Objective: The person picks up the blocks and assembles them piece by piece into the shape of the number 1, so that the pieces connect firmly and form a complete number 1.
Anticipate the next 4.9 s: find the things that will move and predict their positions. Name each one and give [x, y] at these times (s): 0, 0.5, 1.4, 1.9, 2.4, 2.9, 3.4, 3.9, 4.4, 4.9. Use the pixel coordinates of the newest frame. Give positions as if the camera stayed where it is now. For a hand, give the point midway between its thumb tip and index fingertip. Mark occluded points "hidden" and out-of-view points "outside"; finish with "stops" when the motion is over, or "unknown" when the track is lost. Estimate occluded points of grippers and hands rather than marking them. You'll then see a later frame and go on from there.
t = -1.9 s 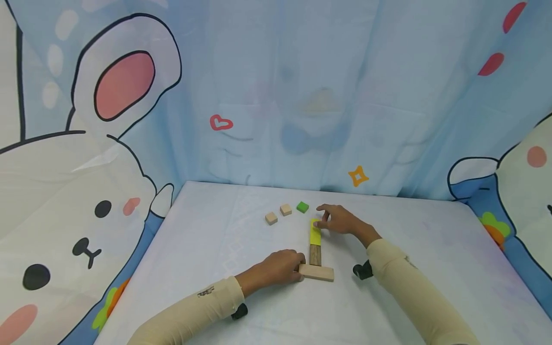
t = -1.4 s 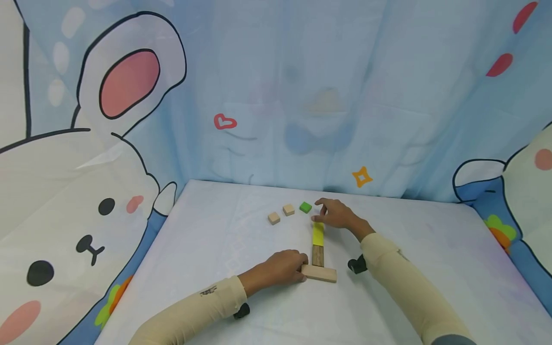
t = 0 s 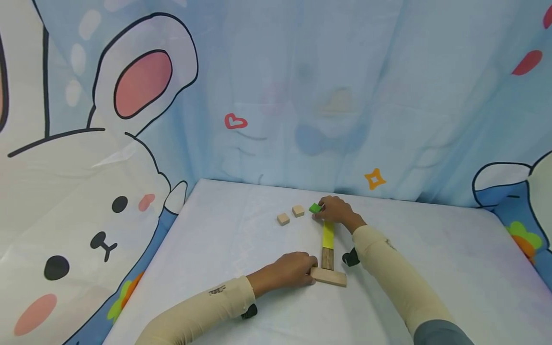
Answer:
small green block: [315, 208] [315, 207] [318, 209] [321, 209] [325, 210] [327, 212] [331, 213] [334, 215] stops
right hand: [331, 209] [331, 209] [334, 210] [337, 210] [340, 212] [343, 213] [346, 214] [349, 216] stops

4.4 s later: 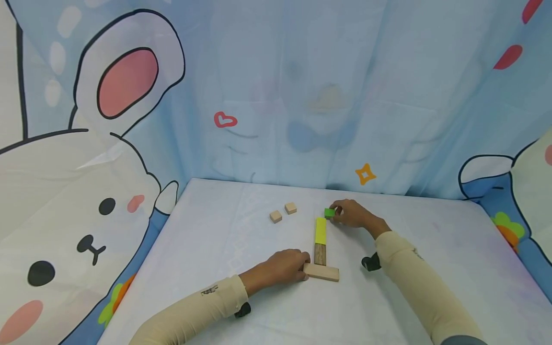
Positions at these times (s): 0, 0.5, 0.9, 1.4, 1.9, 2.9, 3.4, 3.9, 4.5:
left hand: [322, 267] [322, 268] [323, 267] [322, 268] [322, 268] [319, 239] [313, 214] [305, 204] [303, 207]

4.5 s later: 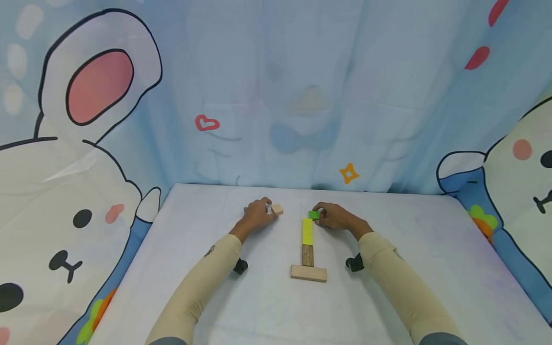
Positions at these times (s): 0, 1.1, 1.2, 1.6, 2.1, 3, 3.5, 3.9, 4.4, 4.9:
small plain wooden block: [277, 209] [278, 210] [278, 210] [278, 210] [282, 210] [292, 210] [296, 211] [299, 212] stops
left hand: [290, 208] [292, 211] [292, 211] [293, 211] [297, 210] [306, 211] [311, 212] [314, 212] stops

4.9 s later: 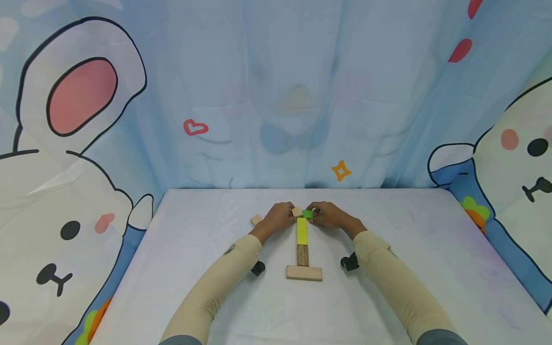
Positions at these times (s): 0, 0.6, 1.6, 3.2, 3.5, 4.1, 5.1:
left hand: [309, 212] [310, 213] [303, 212] [277, 217] stops

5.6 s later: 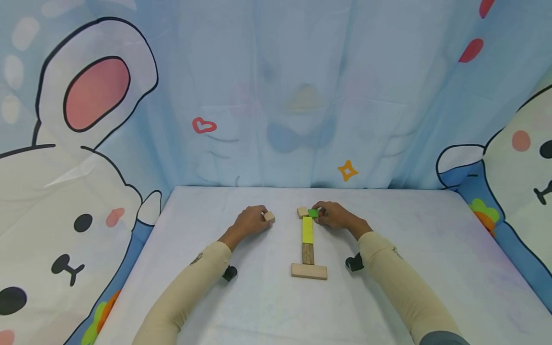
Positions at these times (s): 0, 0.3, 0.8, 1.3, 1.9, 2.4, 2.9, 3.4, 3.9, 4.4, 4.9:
small plain wooden block: [269, 217] [273, 216] [279, 215] [284, 214] [287, 213] [289, 213] stops
left hand: [285, 218] [289, 217] [295, 216] [299, 215] [304, 215] stops

